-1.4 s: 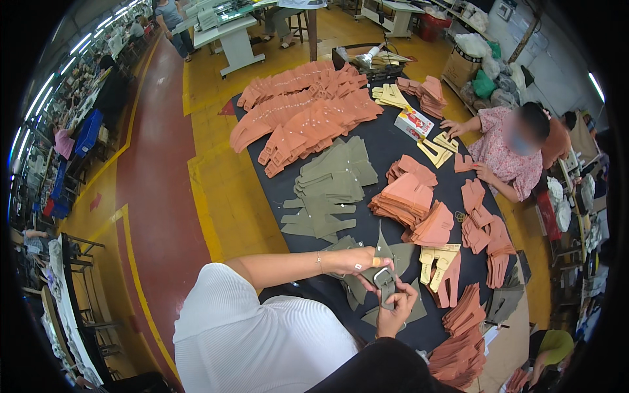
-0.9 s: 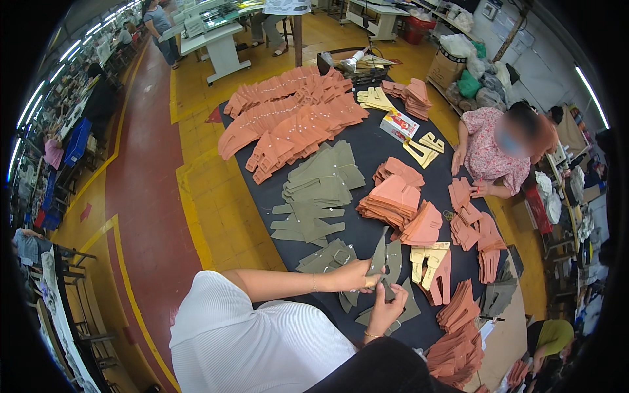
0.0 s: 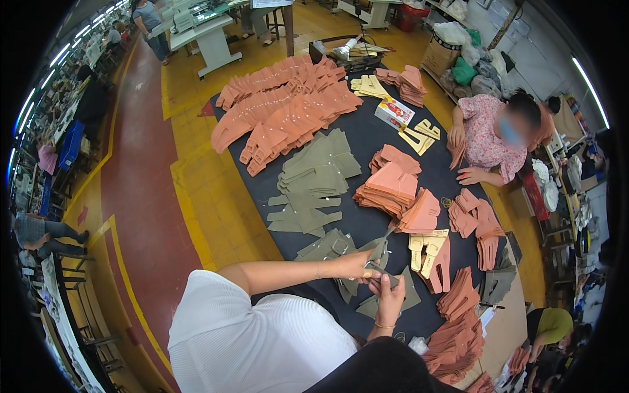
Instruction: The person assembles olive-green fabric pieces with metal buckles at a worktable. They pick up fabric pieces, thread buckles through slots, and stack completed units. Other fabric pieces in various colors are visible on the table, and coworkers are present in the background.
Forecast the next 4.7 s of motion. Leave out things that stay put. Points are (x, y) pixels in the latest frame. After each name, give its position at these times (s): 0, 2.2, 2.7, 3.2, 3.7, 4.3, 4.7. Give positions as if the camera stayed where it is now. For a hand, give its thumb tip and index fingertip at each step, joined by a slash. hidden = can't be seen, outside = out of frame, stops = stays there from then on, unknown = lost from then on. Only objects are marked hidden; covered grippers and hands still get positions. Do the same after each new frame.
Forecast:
olive-green fabric piece with buckles: (378, 260) (395, 299) (406, 289) stops
left hand: (379, 273)/(378, 263) (339, 288)/(339, 282) (323, 228)/(323, 230) (328, 232)/(321, 232) (321, 241)/(314, 238) (322, 233)/(318, 238) (326, 243)/(323, 243)
right hand: (388, 274)/(386, 279) (395, 306)/(397, 301) (382, 296)/(390, 292) (395, 309)/(402, 307) (404, 318)/(410, 311) (390, 299)/(394, 291) (364, 281)/(379, 267)

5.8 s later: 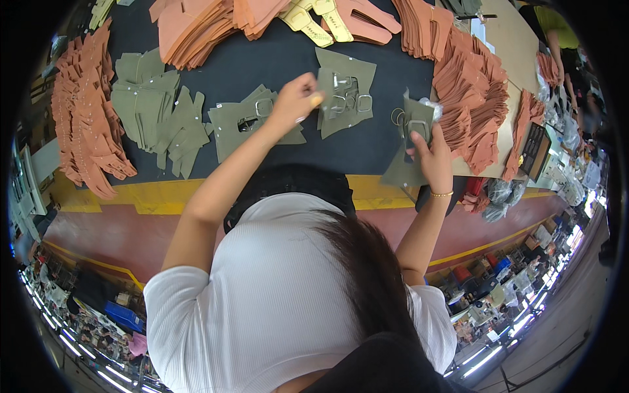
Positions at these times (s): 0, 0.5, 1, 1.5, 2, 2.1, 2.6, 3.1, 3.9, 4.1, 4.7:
olive-green fabric piece with buckles: (344, 84) (263, 113) (317, 122) (323, 97) stops
olive-green fabric piece with buckles: (413, 142) (347, 88) (363, 98) (402, 121) (388, 128) stops
olive-green fabric piece with buckles: (246, 118) (246, 118) (246, 118) (246, 118) (246, 118) (246, 118) (250, 126) (249, 178) (273, 209) (276, 210) (299, 201)
left hand: (324, 95)/(311, 95) (252, 108)/(244, 110) (305, 117)/(296, 115) (311, 101)/(308, 89) (199, 111)/(217, 115) (203, 107)/(220, 112) (237, 110)/(232, 108) (243, 136)/(241, 131) (247, 175)/(251, 166) (232, 155)/(258, 156) (241, 136)/(258, 150)
right hand: (414, 133)/(421, 131) (361, 83)/(376, 79) (381, 116)/(390, 107) (416, 129)/(428, 122) (331, 93)/(336, 75) (315, 102)/(315, 84) (290, 116)/(288, 103) (278, 143)/(283, 132) (283, 181)/(280, 169) (286, 173)/(284, 161) (306, 143)/(293, 148)

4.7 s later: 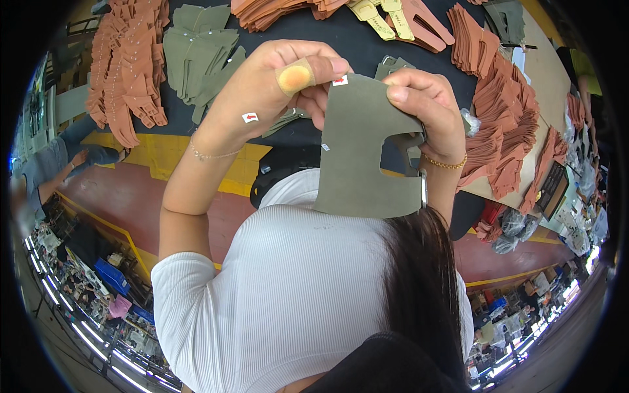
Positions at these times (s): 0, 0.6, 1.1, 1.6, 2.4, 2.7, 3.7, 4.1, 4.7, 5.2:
olive-green fabric piece with buckles: (369, 147) (367, 154) (366, 150) (372, 156) (374, 81) (393, 38) (333, 50) (331, 56) (331, 57) (333, 61)
left hand: (343, 58)/(346, 84) (356, 96)/(352, 94) (363, 97)/(359, 102) (360, 62)/(367, 78) (306, 40)/(277, 7) (331, 82)/(312, 48) (348, 65)/(317, 63) (345, 69)/(315, 66) stops
right hand: (391, 91)/(375, 95) (387, 114)/(380, 108) (393, 115)/(385, 112) (405, 87)/(386, 97) (414, 58)/(408, 55) (414, 58)/(416, 38) (370, 78)/(365, 75) (367, 84)/(362, 86) (357, 89)/(351, 88) (356, 88)/(348, 88)

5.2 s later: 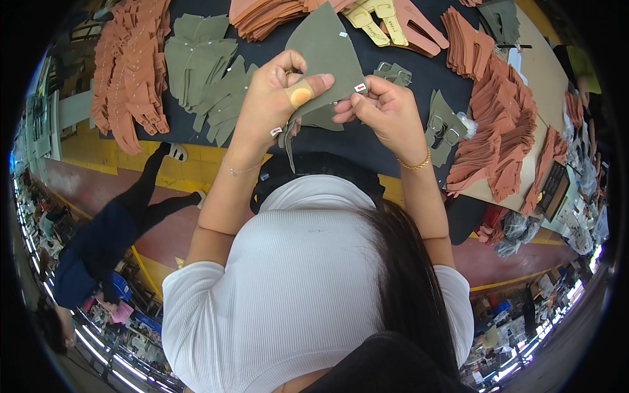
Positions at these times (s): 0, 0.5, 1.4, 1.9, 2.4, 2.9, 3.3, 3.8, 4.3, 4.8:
olive-green fabric piece with buckles: (324, 69) (324, 67) (321, 71) (310, 79) (272, 148) (272, 143) (274, 121) (275, 83) (279, 80) (287, 77)
left hand: (332, 76)/(308, 76) (332, 74)/(308, 74) (331, 82)/(310, 82) (316, 95)/(295, 95) (275, 160)/(260, 163) (278, 155)/(261, 159) (281, 135)/(263, 141) (279, 95)/(259, 105) (286, 93)/(265, 103) (294, 90)/(273, 100)
right hand: (347, 95)/(340, 95) (350, 93)/(338, 92) (346, 100)/(337, 99) (333, 111)/(328, 114) (288, 173)/(295, 174) (290, 172)/(293, 170) (293, 150)/(291, 151) (313, 109)/(307, 112) (318, 106)/(321, 100) (328, 98)/(332, 98)

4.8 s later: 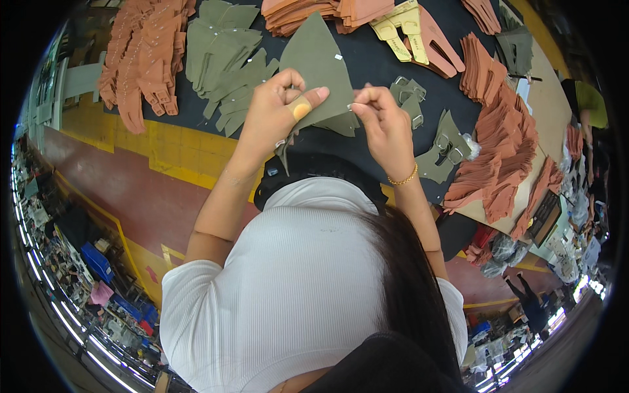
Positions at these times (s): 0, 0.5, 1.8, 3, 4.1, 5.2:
olive-green fabric piece with buckles: (316, 77) (333, 53) (316, 103) (323, 53) stops
left hand: (327, 90)/(303, 96) (343, 70)/(329, 78) (314, 128)/(319, 108) (320, 117)/(320, 100) (316, 130)/(320, 115) (313, 121)/(309, 112)
right hand: (355, 104)/(358, 104) (313, 114)/(326, 104) (341, 92)/(342, 88) (362, 119)/(361, 114) (327, 125)/(330, 119) (316, 123)/(320, 117)

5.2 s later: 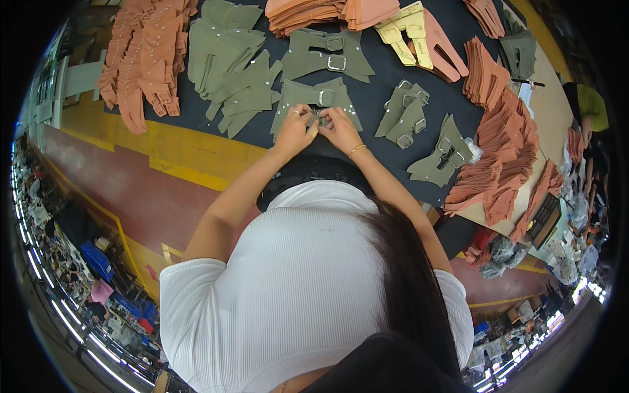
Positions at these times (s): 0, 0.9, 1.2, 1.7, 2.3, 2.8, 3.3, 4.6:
olive-green buckled fabric assembly: (316, 108) (317, 108) (316, 111) (316, 109) (321, 105) (316, 108) (314, 108) (328, 116)
left hand: (316, 123)/(313, 115) (307, 135)/(310, 117) (302, 140)/(303, 124) (311, 118)/(309, 94) (315, 111)/(322, 90) (319, 113)/(322, 97) (315, 116)/(316, 97) (329, 142)/(326, 123)
right hand: (319, 126)/(323, 119) (330, 128)/(324, 117) (335, 132)/(326, 119) (336, 123)/(330, 114) (326, 100)/(330, 97) (326, 106)/(331, 103) (325, 106)/(327, 98) (329, 132)/(340, 112)

